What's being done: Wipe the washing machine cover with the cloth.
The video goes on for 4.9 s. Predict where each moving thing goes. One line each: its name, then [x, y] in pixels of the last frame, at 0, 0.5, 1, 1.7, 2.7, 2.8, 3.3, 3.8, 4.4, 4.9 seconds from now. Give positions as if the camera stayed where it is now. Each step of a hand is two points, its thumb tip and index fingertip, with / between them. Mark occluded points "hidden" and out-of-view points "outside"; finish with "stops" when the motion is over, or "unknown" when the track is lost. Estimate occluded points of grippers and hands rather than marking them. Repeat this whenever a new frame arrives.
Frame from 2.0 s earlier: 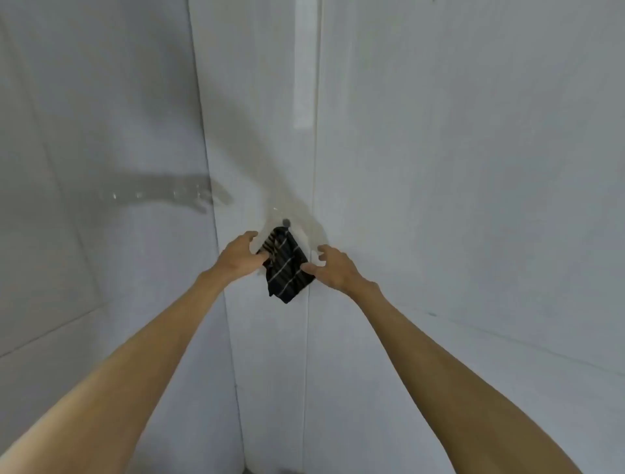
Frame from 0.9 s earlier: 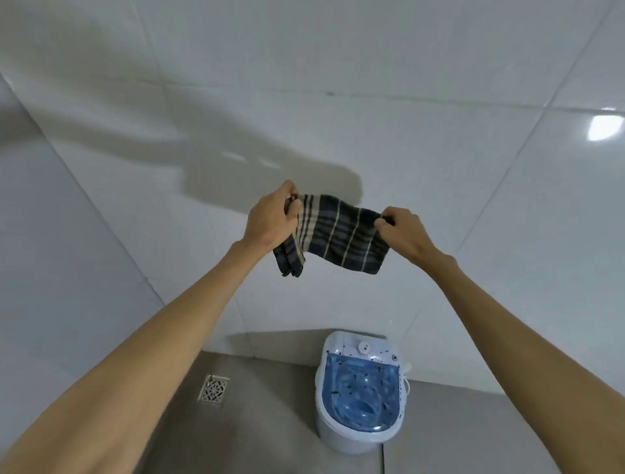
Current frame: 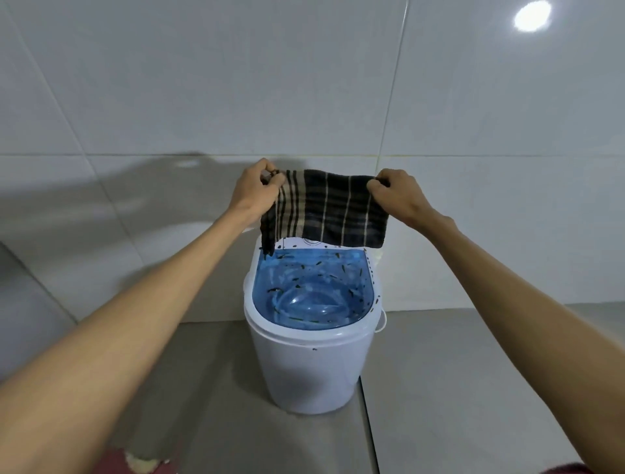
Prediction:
dark plaid cloth: [325, 208] [330, 231] [328, 266] [310, 309] [346, 307] [357, 301] [295, 301] [300, 312] [363, 308] [364, 265]
left hand: [283, 173]/[281, 178] [316, 196]/[314, 202] [291, 220]/[302, 218] [286, 310]/[268, 265] [277, 343]/[257, 277] [278, 340]/[258, 277] [274, 338]/[260, 282] [269, 340]/[255, 277] [284, 319]/[267, 273] [293, 310]/[261, 265]
right hand: [372, 182]/[375, 195] [351, 208]/[345, 210] [335, 246]/[328, 224] [316, 295]/[327, 260] [333, 316]/[326, 289] [346, 304]/[344, 279] [260, 322]/[257, 289] [263, 315]/[278, 279] [345, 300]/[365, 277] [343, 253]/[362, 242]

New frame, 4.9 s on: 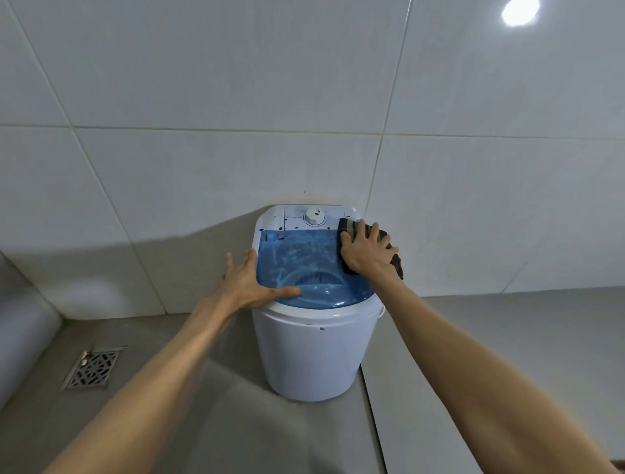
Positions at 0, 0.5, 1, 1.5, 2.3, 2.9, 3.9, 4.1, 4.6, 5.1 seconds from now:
dark plaid cloth: [367, 245] [343, 250] [311, 252] [280, 228] [297, 239] [284, 222] [307, 217] [307, 215] [317, 212] [303, 211]
left hand: [297, 288]/[261, 247] [297, 288]/[260, 244] [299, 289]/[242, 248] [299, 292]/[240, 256] [300, 291]/[241, 255] [297, 293]/[241, 256] [305, 289]/[265, 238] [306, 288]/[266, 238] [307, 288]/[266, 237] [306, 287]/[256, 235]
right hand: [347, 233]/[364, 223] [317, 247]/[335, 226] [289, 260]/[290, 234] [250, 231]/[266, 210] [274, 243]/[274, 230] [257, 228]/[277, 208] [303, 218]/[307, 197] [302, 217]/[308, 196] [317, 225]/[322, 225] [281, 218]/[285, 200]

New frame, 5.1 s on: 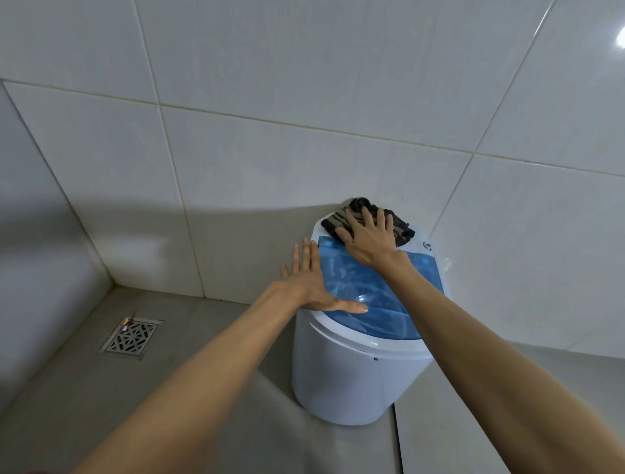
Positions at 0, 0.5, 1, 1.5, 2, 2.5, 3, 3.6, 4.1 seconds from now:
dark plaid cloth: [367, 224] [344, 229] [346, 226] [409, 264] [410, 237] [422, 257] [418, 262] [419, 253] [423, 312]
right hand: [343, 228]/[349, 209] [317, 238]/[312, 234] [316, 226]/[323, 205] [385, 263]/[387, 242] [396, 231]/[391, 218] [417, 251]/[422, 236] [413, 256]/[413, 242] [411, 247]/[418, 232] [427, 302]/[435, 288]

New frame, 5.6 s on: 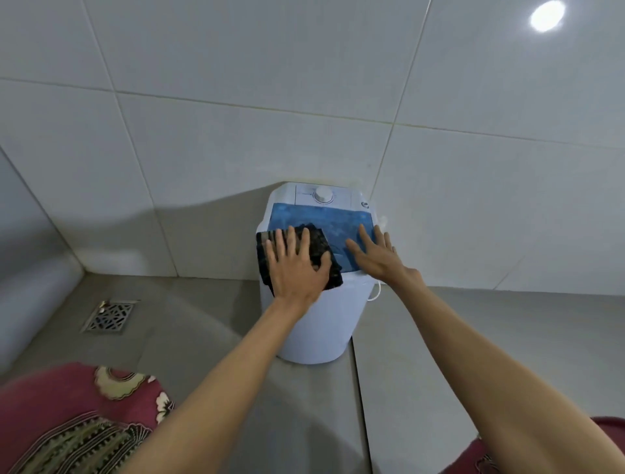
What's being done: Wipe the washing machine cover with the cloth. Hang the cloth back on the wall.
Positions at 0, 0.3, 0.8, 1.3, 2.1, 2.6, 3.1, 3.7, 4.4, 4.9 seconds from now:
dark plaid cloth: [301, 257] [278, 225] [285, 196] [297, 205] [329, 193] [331, 195] [311, 201] [310, 248] [347, 173] [346, 148]
left hand: [325, 255]/[304, 234] [287, 221]/[253, 212] [293, 191]/[273, 180] [318, 209]/[306, 188] [350, 190]/[346, 183] [343, 201]/[344, 186] [329, 202]/[306, 186] [324, 234]/[316, 244] [326, 163]/[332, 163] [344, 131]/[344, 129]
right hand: [347, 242]/[361, 225] [346, 245]/[360, 227] [346, 245]/[359, 225] [345, 244]/[359, 225] [346, 243]/[359, 225] [346, 244]/[359, 226] [346, 243]/[359, 225] [362, 233]/[359, 241] [356, 178]/[353, 175] [367, 114]/[366, 116]

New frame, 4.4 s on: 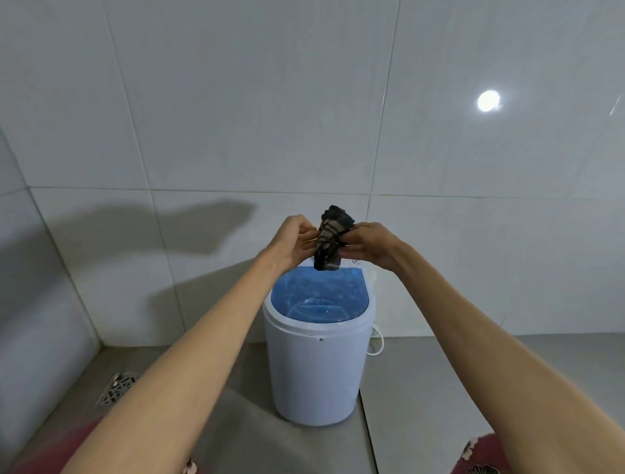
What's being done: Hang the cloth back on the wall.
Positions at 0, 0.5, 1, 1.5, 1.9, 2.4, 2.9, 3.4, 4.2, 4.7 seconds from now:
dark plaid cloth: [331, 237] [328, 219] [313, 223] [347, 223] [347, 222] [330, 210] [307, 193] [266, 59] outside outside
left hand: [314, 231]/[319, 231] [325, 208]/[325, 206] [296, 195]/[306, 195] [331, 192]/[329, 192] [338, 192]/[334, 194] [336, 175]/[323, 170] [308, 174]/[286, 174] [242, 26]/[228, 34] outside outside
right hand: [339, 241]/[336, 238] [340, 195]/[341, 195] [330, 204]/[329, 204] [348, 189]/[346, 174] [353, 189]/[350, 183] [352, 162]/[344, 164] [335, 158]/[330, 158] [298, 34]/[288, 23] outside outside

